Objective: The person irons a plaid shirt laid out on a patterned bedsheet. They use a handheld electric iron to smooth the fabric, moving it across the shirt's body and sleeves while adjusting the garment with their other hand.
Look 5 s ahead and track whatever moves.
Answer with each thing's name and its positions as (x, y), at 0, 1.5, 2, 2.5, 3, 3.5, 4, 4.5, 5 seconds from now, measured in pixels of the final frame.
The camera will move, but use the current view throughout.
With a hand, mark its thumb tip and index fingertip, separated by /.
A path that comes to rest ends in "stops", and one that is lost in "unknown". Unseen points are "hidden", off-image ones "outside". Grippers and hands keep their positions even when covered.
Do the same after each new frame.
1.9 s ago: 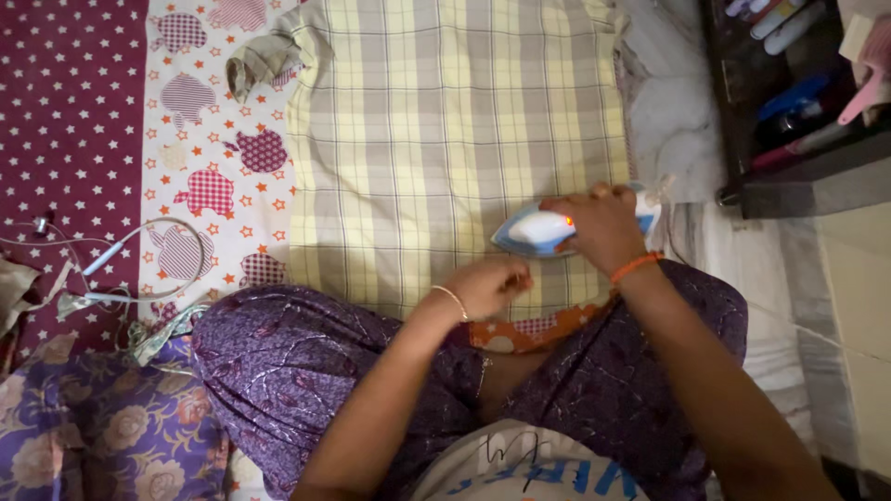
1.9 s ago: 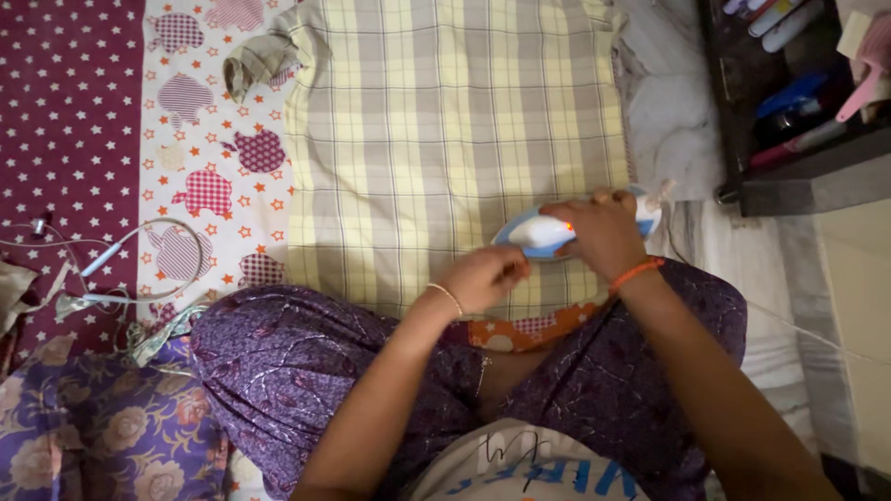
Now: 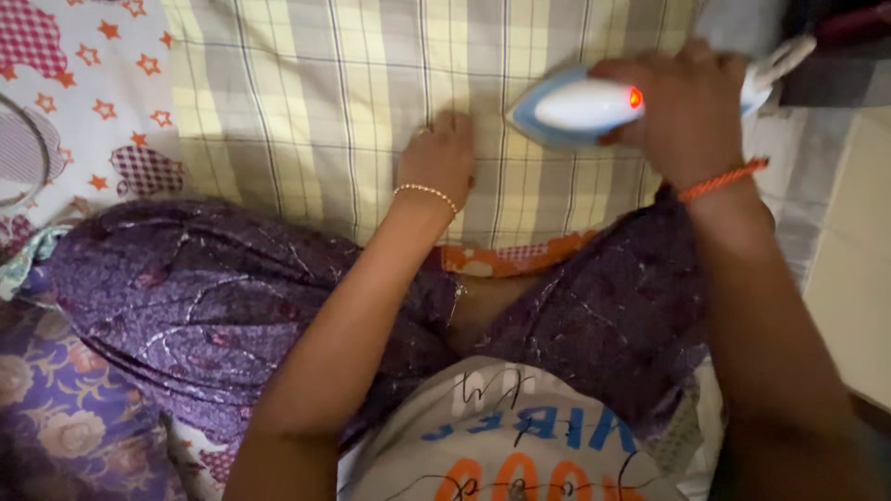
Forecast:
blue and white electric iron: (633, 106) hidden (668, 14) (625, 189) (598, 65) outside (586, 14) (564, 101) (568, 208)
yellow and grey plaid shirt: (418, 77) (418, 77) (418, 77) (418, 77) (431, 56) (432, 68) (420, 73) (451, 27) (451, 27)
left hand: (467, 179)/(458, 127) (568, 233)/(590, 185) (587, 188)/(610, 159) (484, 249)/(472, 219) (497, 269)/(487, 252) (490, 276)/(480, 269) (515, 243)/(499, 235) (457, 68)/(461, 55) (482, 117)/(499, 95)

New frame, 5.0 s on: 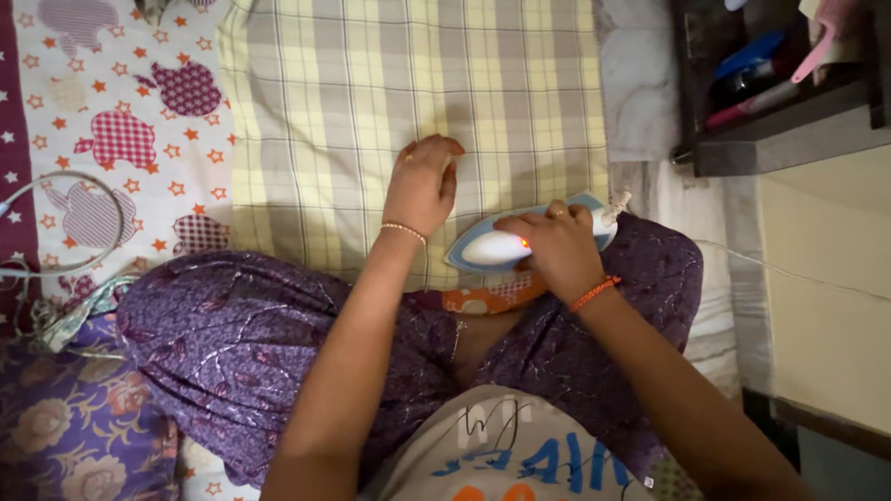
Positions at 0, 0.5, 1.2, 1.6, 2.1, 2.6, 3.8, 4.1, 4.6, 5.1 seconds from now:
blue and white electric iron: (526, 239) (566, 229) (561, 74) (558, 48) (566, 126) (573, 211) (564, 224) (494, 190) (453, 206) (482, 161)
yellow and grey plaid shirt: (415, 111) (415, 111) (415, 111) (415, 111) (415, 111) (415, 111) (448, 113) (441, 113) (442, 103) (428, 91)
left hand: (447, 169)/(459, 152) (459, 192)/(466, 137) (477, 176)/(456, 132) (491, 181)/(467, 139) (483, 183)/(448, 141) (468, 165)/(433, 134) (284, 220)/(225, 186) (273, 232)/(253, 207) (261, 229)/(243, 201) (354, 220)/(337, 213)
right hand: (520, 267)/(499, 226) (564, 253)/(544, 215) (549, 106)/(535, 55) (545, 78)/(538, 24) (556, 154)/(544, 109) (564, 236)/(546, 193) (545, 246)/(540, 198) (476, 203)/(473, 153) (434, 229)/(419, 183) (455, 179)/(445, 135)

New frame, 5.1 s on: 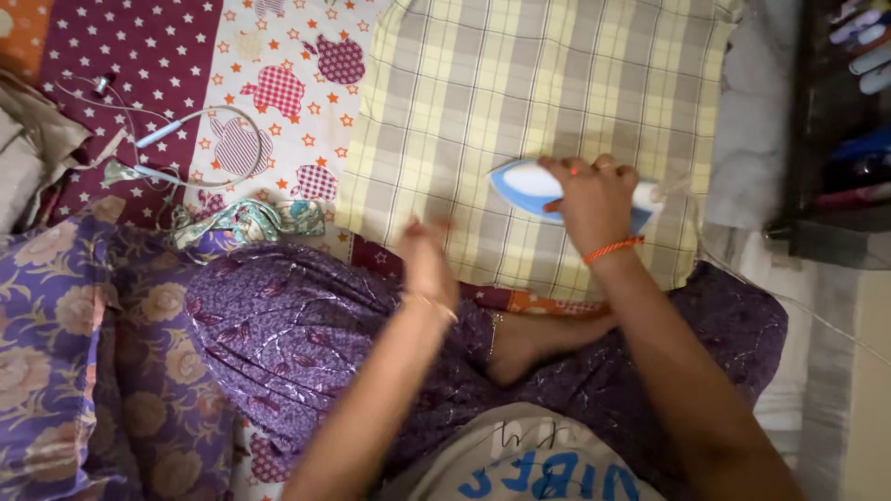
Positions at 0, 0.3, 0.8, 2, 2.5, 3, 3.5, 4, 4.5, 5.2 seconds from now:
blue and white electric iron: (574, 192) (586, 184) (580, 186) (553, 229) (559, 176) (548, 238) (546, 254) (522, 139) (504, 152) (465, 261)
left hand: (440, 225)/(424, 215) (479, 263)/(450, 273) (465, 252)/(438, 257) (363, 212)/(345, 207) (352, 221)/(338, 203) (352, 223)/(342, 202) (353, 219)/(339, 203) (358, 220)/(340, 209) (373, 178)/(354, 178) (362, 157)/(377, 132)
right hand: (543, 204)/(543, 161) (559, 192)/(562, 149) (555, 197)/(556, 154) (534, 252)/(523, 206) (536, 198)/(535, 150) (527, 263)/(517, 216) (527, 278)/(516, 231) (502, 160)/(496, 110) (484, 166)/(478, 119) (451, 284)/(434, 242)

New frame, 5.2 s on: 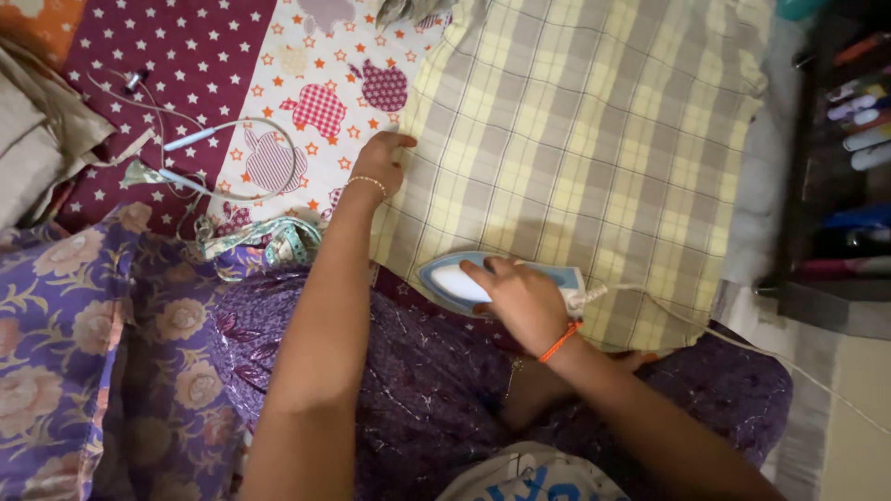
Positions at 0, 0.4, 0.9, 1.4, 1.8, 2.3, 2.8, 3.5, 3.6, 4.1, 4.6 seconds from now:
blue and white electric iron: (497, 285) (500, 193) (502, 136) (465, 221) (444, 259) (479, 152) (492, 103) (487, 264) (492, 290) (524, 228) (576, 123)
left hand: (393, 167)/(411, 144) (389, 170)/(412, 147) (389, 167)/(404, 143) (386, 141)/(383, 118) (391, 143)/(383, 126) (402, 151)/(390, 152) (408, 154)/(393, 145) (414, 166)/(399, 152) (420, 175)/(413, 153) (405, 178)/(412, 164) (403, 177)/(415, 160)
right hand: (479, 307)/(468, 263) (483, 211)/(479, 163) (484, 148)/(487, 100) (445, 233)/(446, 186) (423, 272)/(416, 223) (461, 164)/(455, 112) (474, 117)/(475, 67) (468, 281)/(457, 243) (474, 297)/(458, 267) (507, 236)/(494, 197) (553, 134)/(549, 90)

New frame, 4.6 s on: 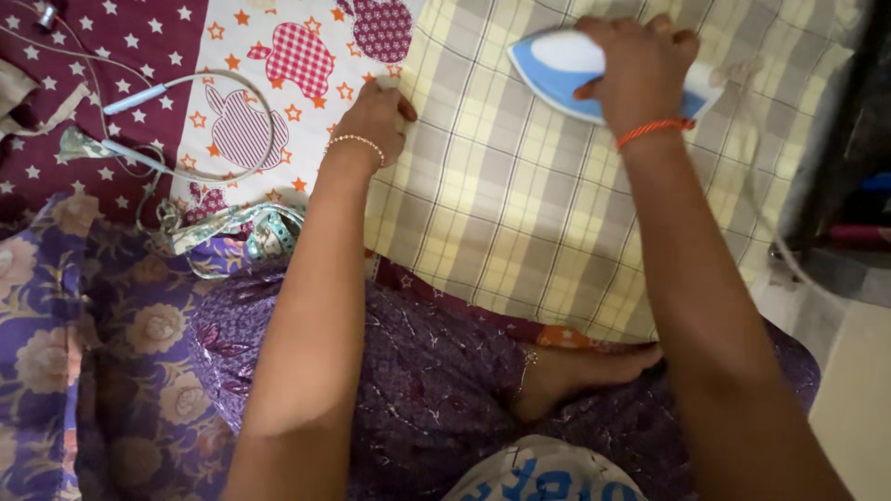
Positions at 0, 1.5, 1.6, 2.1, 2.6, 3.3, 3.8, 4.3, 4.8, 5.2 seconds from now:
blue and white electric iron: (610, 78) (636, 252) (649, 230) (697, 78) (702, 78) (662, 296) (715, 229) (784, 85) (788, 130) (755, 255)
left hand: (393, 139)/(407, 118) (408, 150)/(414, 125) (407, 146)/(414, 119) (416, 113)/(424, 67) (412, 106)/(422, 69) (469, 169)/(491, 114) (592, 278)/(607, 224) (589, 265)/(604, 209) (593, 257)/(610, 205) (600, 264)/(614, 213)
right hand: (579, 91)/(580, 32) (609, 265)/(605, 212) (621, 238)/(622, 186) (665, 96)/(675, 31) (675, 101)/(685, 29) (638, 303)/(635, 253) (691, 238)/(698, 184) (745, 108)/(766, 42) (763, 151)/(770, 90) (730, 274)/(730, 223)

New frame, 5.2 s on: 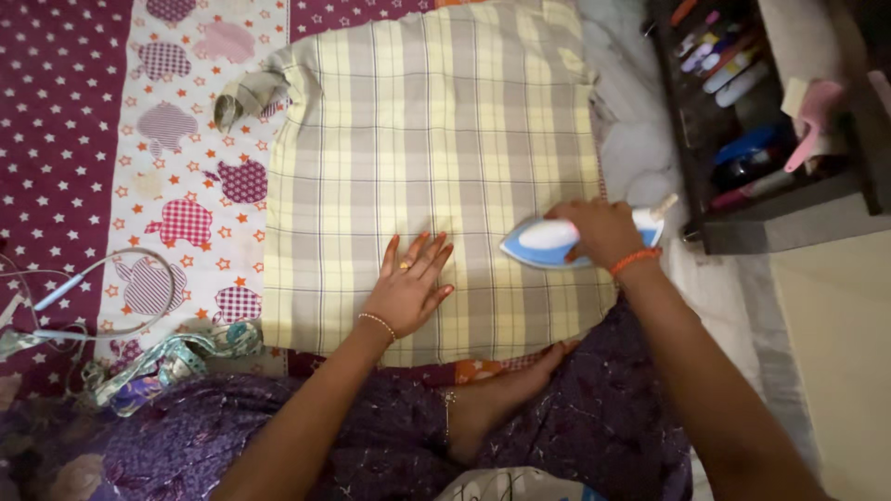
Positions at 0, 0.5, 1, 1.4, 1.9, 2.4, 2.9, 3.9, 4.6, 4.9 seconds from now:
blue and white electric iron: (579, 238) (588, 293) (579, 243) (565, 166) (566, 100) (576, 119) (642, 99) (685, 198) (689, 191) (689, 188)
left hand: (451, 289)/(449, 245) (446, 341)/(461, 294) (454, 369)/(472, 335) (459, 370)/(475, 337) (456, 364)/(471, 334) (446, 319)/(458, 289) (342, 242)/(307, 194) (479, 349)/(485, 308) (502, 356)/(527, 331) (503, 357)/(524, 349)
right hand: (570, 260)/(549, 220) (575, 315)/(557, 277) (568, 264)/(546, 221) (554, 190)/(538, 146) (550, 123)/(542, 76) (559, 137)/(562, 91) (639, 112)/(670, 67) (676, 212)/(730, 198) (680, 207)/(727, 197) (681, 203)/(728, 192)

